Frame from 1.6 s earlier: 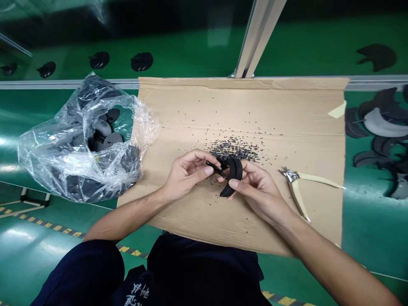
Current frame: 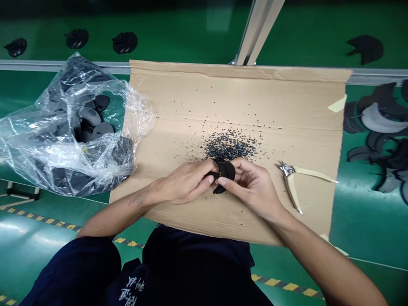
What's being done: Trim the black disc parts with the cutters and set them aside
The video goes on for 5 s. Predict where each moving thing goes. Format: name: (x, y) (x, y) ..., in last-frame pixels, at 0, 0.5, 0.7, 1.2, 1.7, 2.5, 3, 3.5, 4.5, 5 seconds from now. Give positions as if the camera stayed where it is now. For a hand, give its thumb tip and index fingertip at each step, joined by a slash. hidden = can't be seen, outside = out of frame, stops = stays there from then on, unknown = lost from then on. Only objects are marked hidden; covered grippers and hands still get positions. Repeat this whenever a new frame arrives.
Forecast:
black crescent plastic piece: (225, 174) (225, 174) (226, 175) (225, 178) (226, 184) (225, 180) (225, 180) (227, 172) (226, 178) (225, 182)
small black plastic connector: (213, 174) (215, 175) (214, 174) (214, 176) (214, 178) (214, 182) (214, 182) (208, 174) (207, 182) (206, 179)
black crescent plastic piece: hidden hidden hidden hidden hidden hidden hidden hidden (378, 167) outside
left hand: (214, 177)/(215, 179) (214, 177)/(213, 180) (214, 176)/(214, 179) (220, 182)/(215, 176) (221, 190)/(214, 186) (213, 183)/(213, 185) (217, 185)/(215, 187) (212, 177)/(217, 171) (212, 184)/(223, 179) (214, 183)/(223, 179)
right hand: (218, 180)/(224, 174) (219, 181)/(224, 174) (220, 179)/(224, 174) (220, 179)/(223, 174) (219, 184)/(221, 181) (219, 176)/(220, 177) (217, 178)/(220, 175) (230, 173)/(228, 173) (384, 173)/(359, 159) outside/(403, 155)

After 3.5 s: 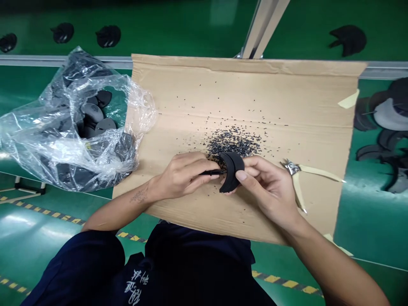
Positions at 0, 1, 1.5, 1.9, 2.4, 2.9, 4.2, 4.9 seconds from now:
cream-handled cutters: (302, 175) (302, 175) (302, 175) (302, 175) (302, 175) (302, 182) (328, 205) (273, 200)
black crescent plastic piece: (231, 170) (230, 176) (230, 180) (211, 206) (233, 206) (235, 204) (237, 213) (227, 190)
small black plastic connector: (212, 172) (211, 179) (209, 177) (208, 194) (246, 196) (251, 200) (248, 201) (237, 191)
black crescent plastic piece: hidden (392, 167) outside (252, 215) (256, 244) (240, 214) (239, 218) (230, 205)
left hand: (216, 174)/(221, 169) (216, 182)/(228, 177) (218, 180)/(227, 177) (209, 197)/(213, 206) (255, 190)/(263, 200) (232, 210)/(246, 203) (252, 199)/(255, 192) (233, 203)/(230, 197)
right hand: (236, 171)/(232, 171) (398, 174)/(371, 159) outside (252, 209)/(253, 210) (264, 243)/(258, 241) (296, 190)/(311, 168) unknown

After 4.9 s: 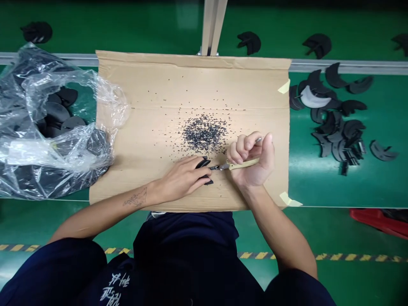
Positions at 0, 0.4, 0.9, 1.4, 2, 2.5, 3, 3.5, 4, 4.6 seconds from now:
black crescent plastic piece: (208, 180) (207, 181) (207, 181) (204, 178) (208, 179) (214, 180) stops
left hand: (210, 177)/(208, 175) (210, 177)/(208, 174) (210, 178)/(207, 176) (213, 171)/(212, 158) (204, 173)/(213, 173) (205, 177)/(215, 178) (207, 178)/(216, 177) (206, 178)/(215, 176) (211, 182)/(214, 176) (211, 178)/(212, 174)
right hand: (280, 124)/(250, 150) (282, 126)/(252, 150) (274, 131)/(250, 152) (268, 136)/(246, 154) (265, 136)/(246, 154) (262, 139)/(246, 155) (262, 137)/(246, 153) (258, 143)/(244, 159) (253, 150)/(242, 163) (259, 149)/(244, 161)

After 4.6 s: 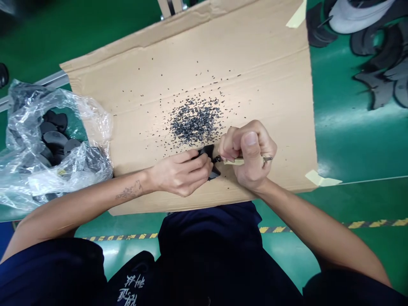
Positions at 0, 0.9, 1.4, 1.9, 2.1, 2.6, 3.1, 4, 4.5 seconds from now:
cream-handled cutters: (233, 161) (259, 148) (289, 128) stops
black crescent plastic piece: (208, 160) (208, 161) (210, 162) (184, 174) (187, 173) (198, 172) (169, 149) (176, 123) (183, 131)
small black plastic connector: (215, 159) (216, 159) (204, 161) (184, 164) (188, 165) (190, 154) (181, 131) (168, 106) hidden
black crescent plastic piece: (214, 173) (215, 173) (216, 172) (180, 183) (186, 183) (197, 182) (169, 159) (177, 136) (186, 144)
black round plastic disc: hidden hidden hidden hidden hidden hidden hidden (62, 131) (168, 129)
left hand: (209, 173)/(211, 167) (209, 171)/(209, 169) (207, 172)/(214, 169) (182, 168)/(183, 161) (183, 171)/(187, 165) (188, 191)/(180, 150) (171, 148)/(176, 140) (54, 133)/(64, 129) (169, 128)/(163, 114)
right hand: (250, 130)/(240, 148) (233, 154)/(250, 99) (217, 157)/(215, 158) (188, 160)/(189, 155) (186, 156)/(194, 158) (196, 147)/(195, 149) (174, 154)/(176, 134) (167, 128)/(180, 112) (174, 134)/(176, 121)

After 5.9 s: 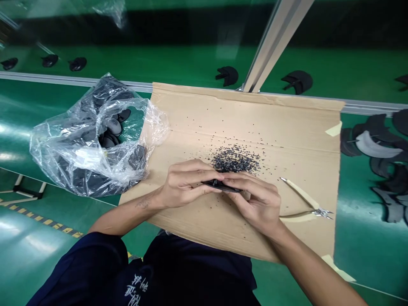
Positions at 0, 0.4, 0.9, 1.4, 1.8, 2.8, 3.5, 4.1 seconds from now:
cream-handled cutters: (309, 208) (309, 208) (309, 208) (300, 206) (302, 196) (240, 176) (242, 179) (252, 177)
black crescent plastic piece: (224, 185) (222, 193) (220, 183) (214, 165) (213, 169) (218, 169) (220, 174) (224, 171)
black crescent plastic piece: (230, 189) (216, 200) (218, 192) (221, 167) (219, 172) (221, 171) (223, 176) (232, 172)
black round plastic disc: (213, 183) (218, 194) (216, 181) (205, 164) (205, 167) (209, 168) (210, 173) (212, 171)
left hand: (221, 188)/(232, 175) (220, 192)/(229, 186) (215, 164)/(227, 171) (212, 157)/(216, 151) (214, 163)/(215, 155) (218, 173)/(224, 163) (221, 179)/(227, 170) (218, 174)/(221, 162)
right hand: (224, 187)/(219, 183) (223, 194)/(220, 182) (222, 175)/(226, 179) (291, 211)/(303, 202) (302, 201)/(323, 189) (236, 181)/(235, 166) (239, 181)/(236, 169) (236, 178)/(241, 163)

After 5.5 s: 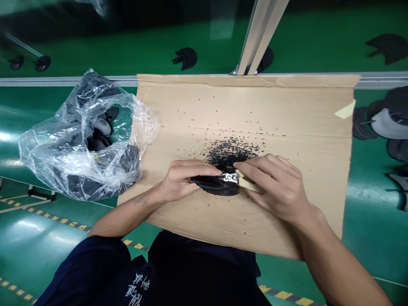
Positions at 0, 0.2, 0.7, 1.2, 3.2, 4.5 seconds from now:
cream-handled cutters: (241, 180) (240, 180) (258, 176) (247, 185) hidden (281, 160)
black crescent plastic piece: (219, 184) (219, 185) (220, 174) (222, 182) (108, 54) (108, 54)
black crescent plastic piece: (223, 190) (223, 191) (228, 174) (230, 185) (109, 53) (109, 53)
black round plastic disc: (209, 183) (209, 183) (210, 174) (212, 181) (106, 55) (106, 55)
black crescent part with center stem: (186, 58) (186, 58) (186, 58) (186, 58) (186, 58) (251, 162)
left hand: (214, 180)/(224, 174) (214, 180)/(225, 175) (215, 181)/(222, 168) (215, 182)/(222, 173) (149, 47)/(146, 43) unknown
right hand: (238, 174)/(233, 165) (236, 176)/(234, 166) (239, 174)/(237, 167) (231, 182)/(229, 180) unknown

